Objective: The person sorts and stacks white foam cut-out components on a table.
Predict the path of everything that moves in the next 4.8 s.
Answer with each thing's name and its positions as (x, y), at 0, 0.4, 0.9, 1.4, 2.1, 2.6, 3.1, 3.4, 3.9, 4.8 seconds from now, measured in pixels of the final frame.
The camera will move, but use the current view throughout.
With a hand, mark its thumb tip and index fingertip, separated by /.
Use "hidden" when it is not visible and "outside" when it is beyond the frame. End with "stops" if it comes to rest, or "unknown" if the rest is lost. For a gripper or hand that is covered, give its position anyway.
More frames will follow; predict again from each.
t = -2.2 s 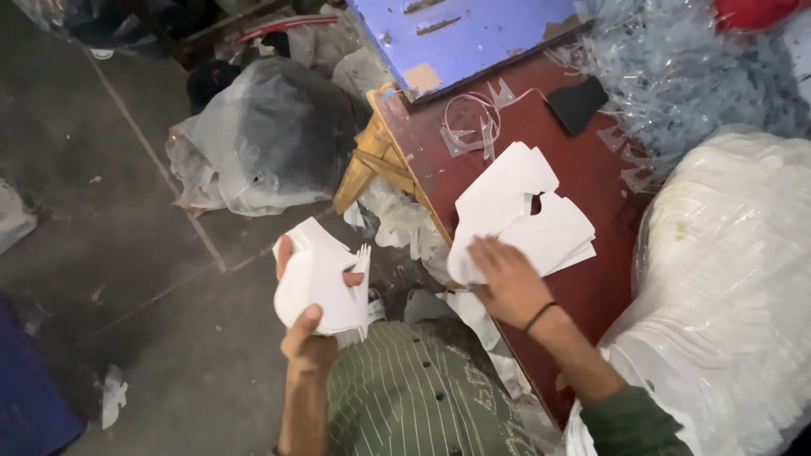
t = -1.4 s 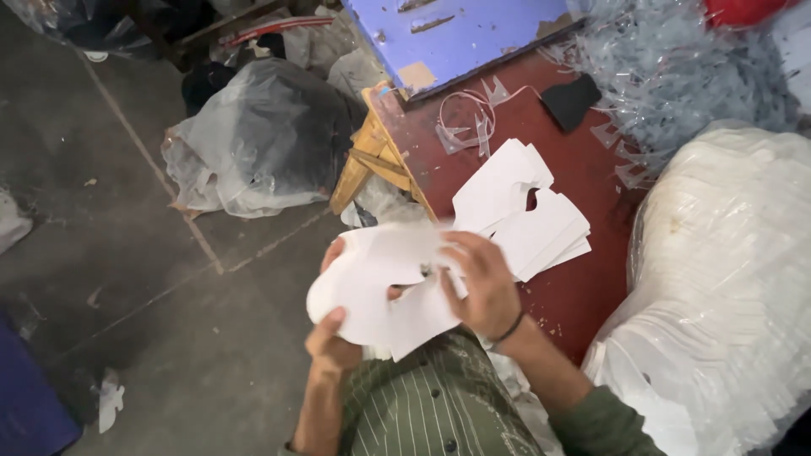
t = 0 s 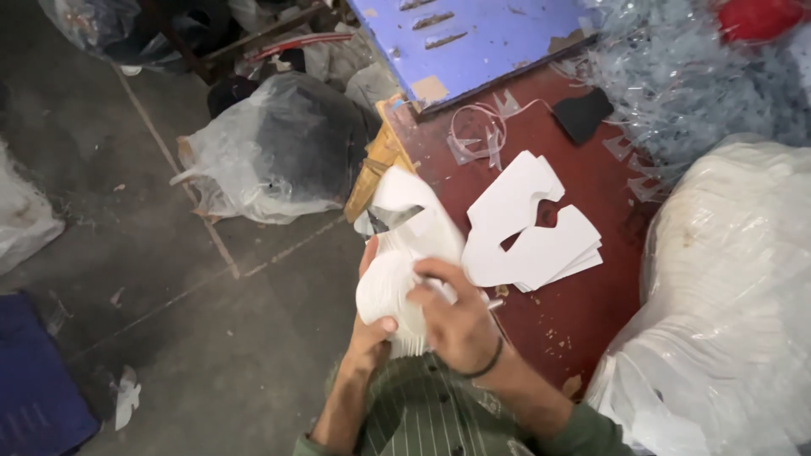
stack of white foam cut-outs: (395, 291) (375, 293) (377, 291) (380, 299) (400, 308) (422, 303) (392, 309) (367, 324) (378, 319) (367, 313)
left hand: (396, 311)/(377, 235) (373, 319)/(352, 240) (291, 294)/(341, 242) (291, 300)/(350, 247) (317, 297)/(388, 251) (352, 275)/(416, 248) (304, 298)/(370, 254) (283, 324)/(352, 277) (305, 340)/(345, 268) (303, 324)/(338, 264)
right hand: (417, 299)/(416, 293) (483, 275)/(482, 247) (481, 269)/(485, 238) (516, 239)/(511, 236) (438, 374)/(434, 360) (464, 321)/(469, 286) (451, 362)/(426, 354) (451, 368)/(445, 372) (418, 305)/(405, 262) (402, 351)/(384, 324)

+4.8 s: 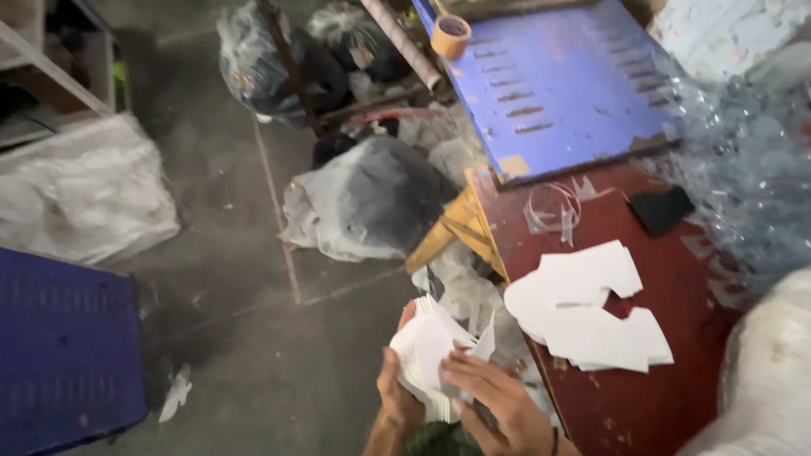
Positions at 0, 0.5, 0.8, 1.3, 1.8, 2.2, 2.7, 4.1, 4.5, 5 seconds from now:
stack of white foam cut-outs: (433, 352) (405, 341) (418, 346) (442, 333) (432, 337) (441, 335) (430, 334) (433, 329) (452, 341) (446, 334)
white foam cut-out: (585, 305) (585, 305) (585, 305) (585, 305) (596, 303) (647, 292) (442, 326) hidden hidden hidden
left hand: (379, 346)/(414, 303) (327, 349)/(377, 290) (335, 343)/(392, 293) (394, 352)/(426, 288) (378, 324)/(406, 284) (390, 323)/(421, 280) (369, 322)/(412, 283) (379, 317)/(416, 274) (391, 316)/(442, 287) (395, 314)/(429, 284)

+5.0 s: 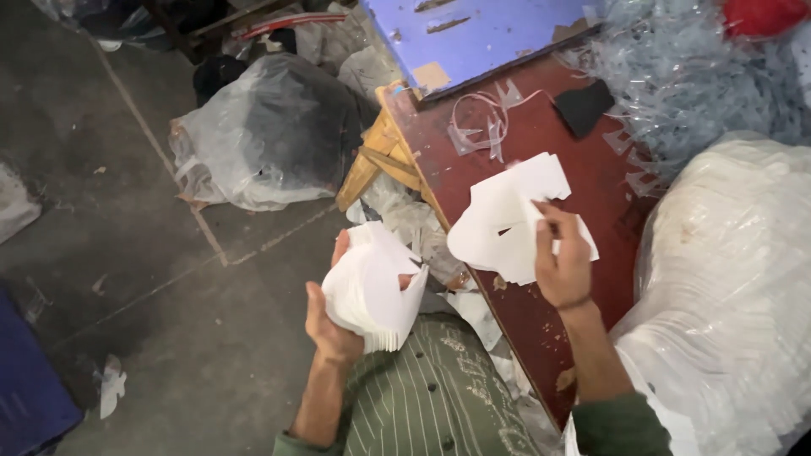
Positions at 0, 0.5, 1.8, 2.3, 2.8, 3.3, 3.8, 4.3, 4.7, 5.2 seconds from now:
stack of white foam cut-outs: (373, 286) (385, 296) (384, 297) (386, 284) (349, 291) (389, 299) (375, 277) (441, 312) (605, 262) (571, 224)
white foam cut-out: hidden hidden hidden hidden (527, 225) (527, 225) (398, 258) hidden hidden hidden
left hand: (308, 281)/(347, 235) (314, 281)/(366, 238) (296, 293)/(358, 246) (318, 277)/(368, 232) (264, 294)/(317, 244) (310, 287)/(370, 242) (310, 284)/(353, 226) (367, 360)/(466, 205) (500, 254)/(474, 138) (538, 222)/(541, 171)
right hand: (530, 226)/(527, 219) (449, 258)/(454, 237) (444, 252)/(459, 215) (430, 308)/(424, 295) (518, 259)/(510, 240) (431, 255)/(446, 226) (427, 312)/(418, 280) (497, 321)/(472, 249) (757, 274)/outside (641, 231)/(635, 213)

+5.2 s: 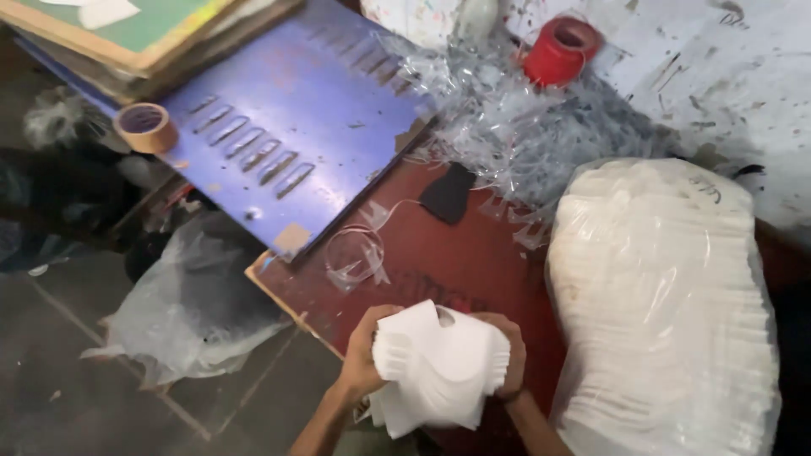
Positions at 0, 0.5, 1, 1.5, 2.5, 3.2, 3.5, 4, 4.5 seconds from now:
stack of white foam cut-outs: (438, 364) (450, 232) (434, 208) (436, 203) (463, 238) stops
clear plastic bag of white foam pieces: (661, 310) (661, 310) (661, 310) (661, 310) (661, 310) (651, 377) (689, 425) (714, 440) outside
left hand: (414, 366)/(397, 312) (416, 227)/(413, 206) (421, 196)/(380, 183) (418, 244)/(380, 187) (467, 377)/(475, 342) outside outside outside outside
right hand: (500, 344)/(490, 326) (475, 232)/(481, 209) (451, 231)/(499, 209) (442, 241)/(496, 226) outside outside outside outside outside

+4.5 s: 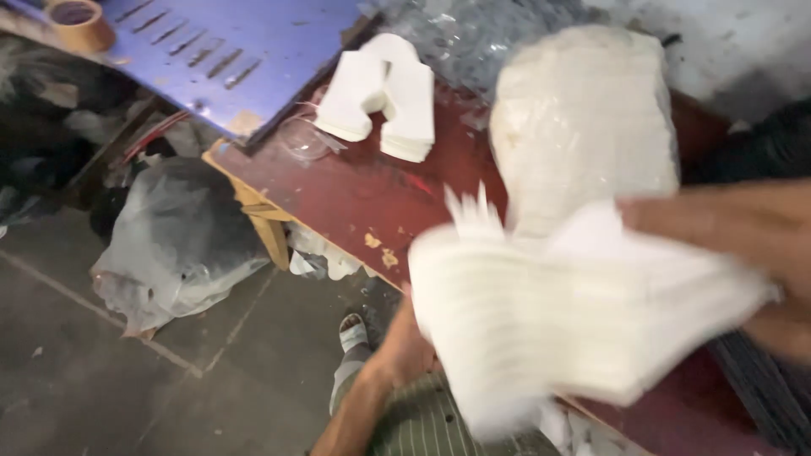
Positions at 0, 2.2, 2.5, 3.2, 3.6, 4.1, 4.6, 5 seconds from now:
batch of white foam cut-outs: (558, 310) hidden hidden (472, 225) stops
white foam cut-out: hidden (309, 382) (354, 378) outside (493, 216) (486, 179) (470, 196) (371, 308)
right hand: (759, 299)/(697, 243) (340, 366)/(316, 352) (379, 346)/(366, 337) (531, 422)/(504, 419) (545, 183)/(526, 163) (445, 242)/(443, 219) (472, 217)/(463, 200) (408, 307)/(396, 286)

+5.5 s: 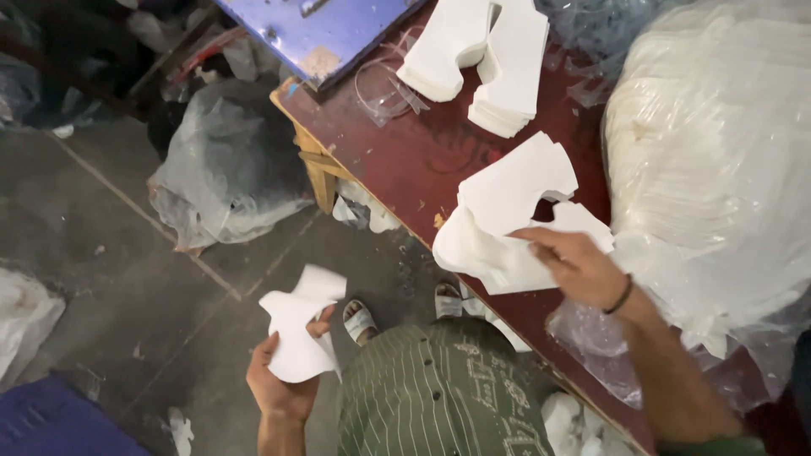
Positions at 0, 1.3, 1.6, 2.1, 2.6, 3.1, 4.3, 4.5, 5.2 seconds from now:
white foam cut-out: (299, 327) (337, 321) (355, 318) (361, 318) hidden hidden hidden hidden hidden
white foam cut-out: hidden (517, 219) (512, 220) (531, 211) (325, 293) hidden hidden hidden hidden
left hand: (274, 339)/(306, 310) (325, 344)/(298, 266) (343, 341)/(330, 267) (361, 325)/(363, 262) (314, 351)/(289, 273) (332, 349)/(321, 270) (321, 341)/(309, 270) (310, 347)/(290, 272) (286, 366)/(293, 288)
right hand: (537, 249)/(514, 233) (467, 269)/(463, 251) (474, 270)/(470, 248) (527, 229)/(523, 220) (509, 281)/(490, 259) (425, 291)/(426, 264) (464, 269)/(464, 250) (478, 272)/(464, 246) (439, 266)/(439, 239)

